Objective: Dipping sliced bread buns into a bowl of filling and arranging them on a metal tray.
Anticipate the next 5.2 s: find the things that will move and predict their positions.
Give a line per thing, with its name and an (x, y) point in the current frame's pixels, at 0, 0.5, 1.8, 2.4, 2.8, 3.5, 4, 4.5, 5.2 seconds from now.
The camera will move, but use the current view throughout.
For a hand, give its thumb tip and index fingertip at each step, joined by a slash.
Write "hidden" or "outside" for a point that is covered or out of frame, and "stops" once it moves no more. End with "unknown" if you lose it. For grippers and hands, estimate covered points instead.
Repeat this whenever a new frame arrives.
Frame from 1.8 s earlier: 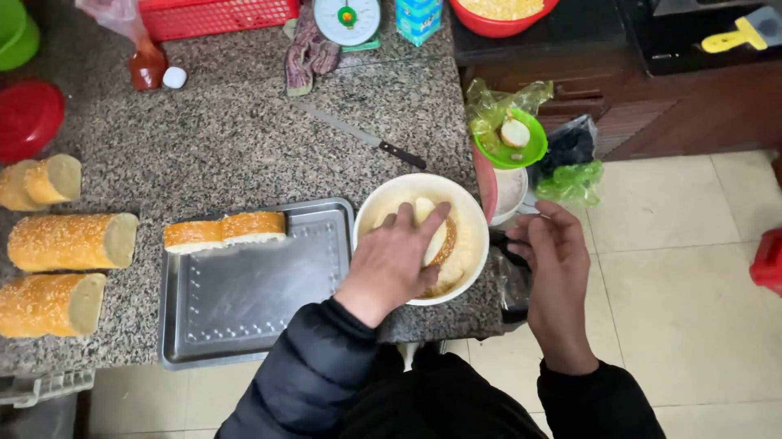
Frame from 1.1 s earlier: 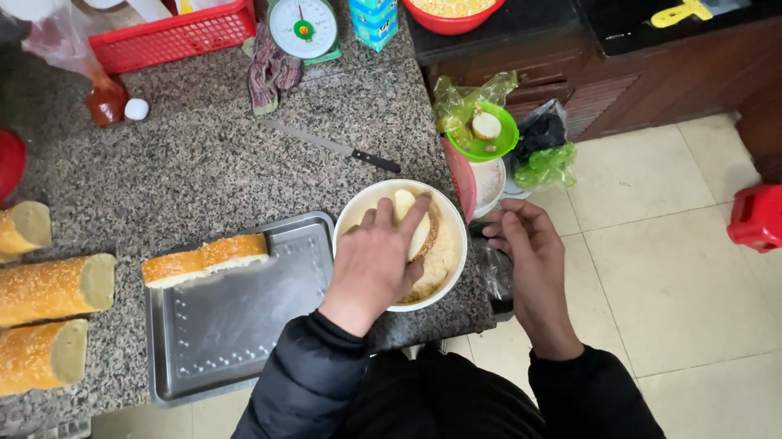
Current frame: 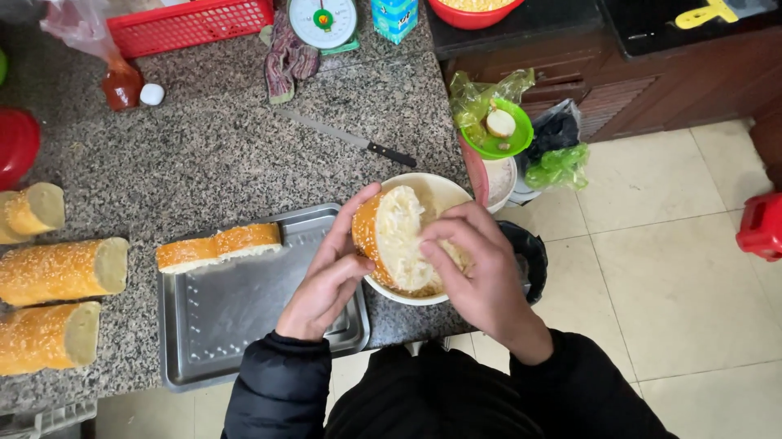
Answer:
sesame bread slice: (391, 238) (396, 245) (376, 235) (386, 222) (436, 235) (435, 233) (436, 229) (429, 230) (394, 242)
left hand: (368, 265)/(370, 184) (380, 275)/(383, 191) (352, 268)/(357, 188) (369, 263)/(353, 191) (438, 294)/(398, 176) (430, 270)/(446, 215) (433, 267)/(448, 209) (429, 270)/(437, 211) (363, 263)/(380, 185)
right hand: (424, 240)/(422, 236) (418, 233)/(416, 220) (450, 265)/(422, 228) (401, 272)/(425, 215) (457, 237)/(458, 196) (519, 199)/(510, 188) (515, 201)/(506, 194) (517, 204)/(503, 203) (439, 219)/(438, 189)

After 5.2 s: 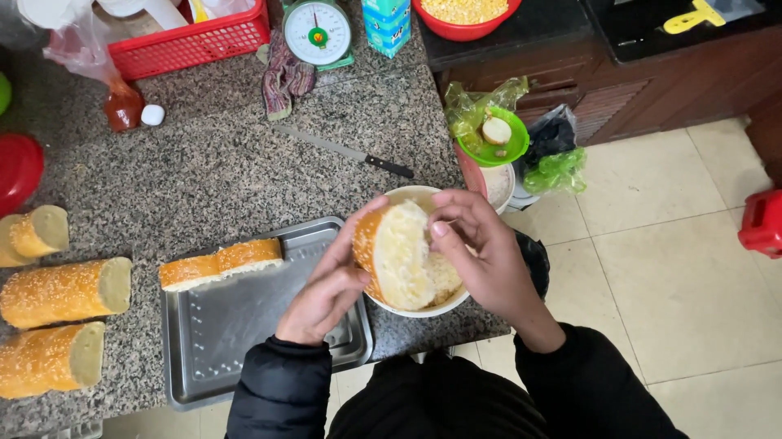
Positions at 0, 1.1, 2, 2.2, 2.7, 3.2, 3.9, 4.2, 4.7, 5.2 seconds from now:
sesame bread slice: (393, 254) (377, 268) (303, 260) (312, 241) (321, 237) (312, 235) stops
left hand: (363, 276)/(378, 198) (354, 291)/(359, 211) (290, 268)/(271, 263) (301, 268)/(286, 251) (300, 271)/(284, 251) (279, 306)/(276, 278) outside outside outside outside
right hand: (437, 230)/(434, 201) (407, 253)/(415, 242) (333, 260)/(344, 254) (340, 234)/(355, 230) (340, 228)/(354, 226) (306, 293)/(306, 284) outside outside outside outside

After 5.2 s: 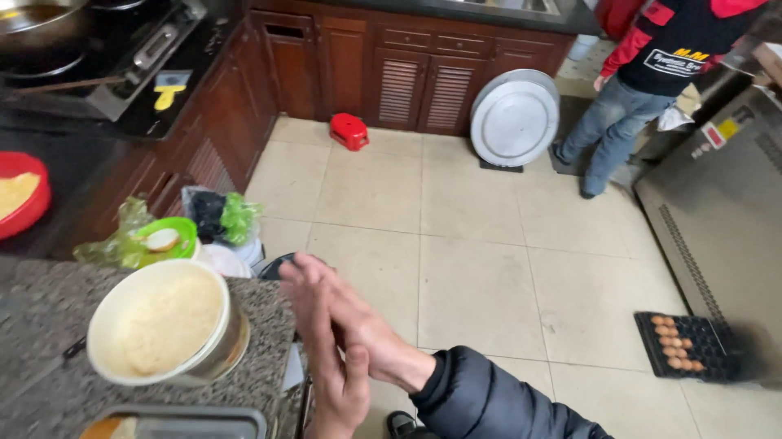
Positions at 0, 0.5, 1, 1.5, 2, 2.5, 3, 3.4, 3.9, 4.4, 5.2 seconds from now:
sesame bread slice: outside outside outside outside outside outside outside outside (162, 290) (177, 289) (118, 311)
left hand: (354, 352)/(320, 284) outside/(74, 432) outside outside outside outside outside outside (197, 301)/(136, 270) (211, 301)/(162, 273) (132, 330)/(67, 309)
right hand: (318, 284)/(297, 254) outside (106, 423)/outside outside outside outside outside outside/(95, 393) (223, 229)/(217, 222) (233, 225)/(224, 226) (203, 249)/(193, 247)

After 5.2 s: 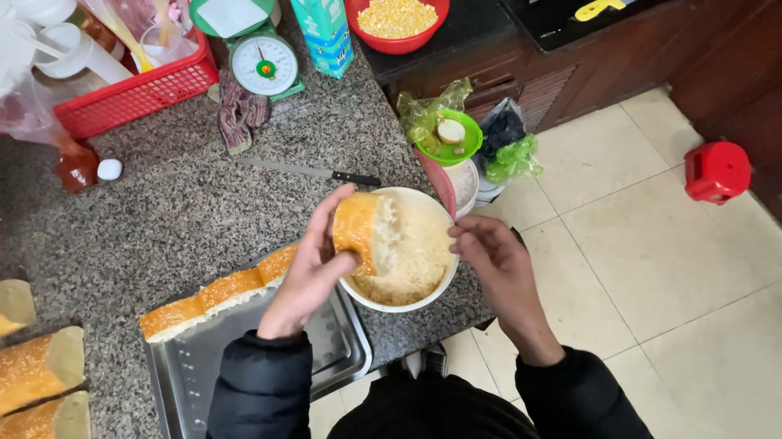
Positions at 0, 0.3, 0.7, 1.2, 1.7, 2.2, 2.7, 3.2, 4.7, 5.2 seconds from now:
sesame bread slice: (365, 234) (367, 245) (366, 251) (363, 245) (355, 240) (360, 242) (381, 240) (426, 267) (410, 248) (365, 241)
left hand: (359, 256)/(348, 189) (340, 263)/(349, 194) (339, 270)/(352, 199) (339, 261)/(347, 198) (331, 259)/(340, 196) (335, 261)/(347, 198) (359, 269)/(351, 204) (437, 315)/(434, 196) (416, 277)/(414, 222) (340, 260)/(348, 195)
right hand: (463, 236)/(459, 221) (411, 250)/(415, 236) (401, 253)/(400, 250) (394, 268)/(390, 250) (393, 292)/(383, 272) (396, 314)/(390, 266) (384, 302)/(419, 240) (447, 271)/(442, 229) (487, 234)/(474, 227) (428, 252)/(429, 231)

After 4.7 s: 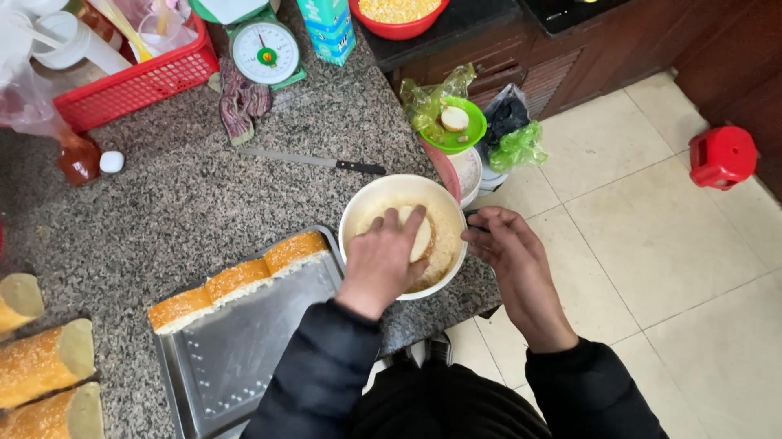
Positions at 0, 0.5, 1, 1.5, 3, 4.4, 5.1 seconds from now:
sesame bread slice: (417, 235) (372, 228) (401, 231) (431, 234) (388, 239) (369, 230) (357, 229)
left hand: (423, 264)/(421, 208) (348, 247)/(354, 181) (413, 256)/(398, 194) (435, 260)/(440, 212) (360, 252)/(377, 188) (338, 248)/(348, 187) (330, 252)/(319, 191)
right hand: (495, 219)/(482, 212) (436, 238)/(438, 217) (487, 208)/(488, 202) (503, 209)/(499, 205) (438, 228)/(419, 213) (443, 256)/(436, 228) (437, 254)/(432, 237)

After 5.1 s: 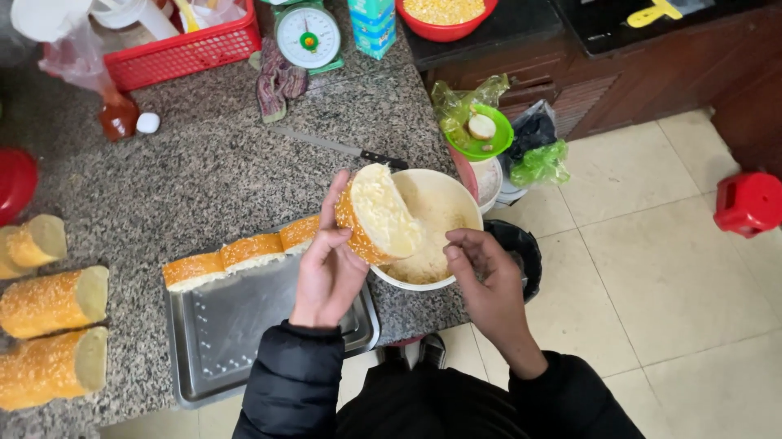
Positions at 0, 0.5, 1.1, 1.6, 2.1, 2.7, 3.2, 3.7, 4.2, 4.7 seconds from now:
sesame bread slice: (376, 216) (246, 291) (196, 301) stops
sesame bread slice: (81, 361) (81, 361) (81, 361) (81, 361) (81, 361) (76, 362) (41, 372) (183, 306) (431, 227) (447, 221)
left hand: (349, 233)/(346, 174) (240, 314)/(214, 290) (173, 329)/(180, 316) (182, 327)/(190, 314) (179, 330)/(182, 314) (72, 374)/(107, 383) (52, 369)/(43, 398) (167, 312)/(161, 280) (434, 263)/(437, 190) (446, 255)/(447, 199)
right hand: (452, 251)/(449, 234) (304, 307)/(304, 288) (236, 289)/(259, 286) (239, 285)/(261, 285) (232, 285)/(256, 286) (211, 289)/(214, 295) (223, 302)/(224, 306) (233, 334)/(245, 259) (540, 230)/(548, 208) (539, 224)/(533, 210)

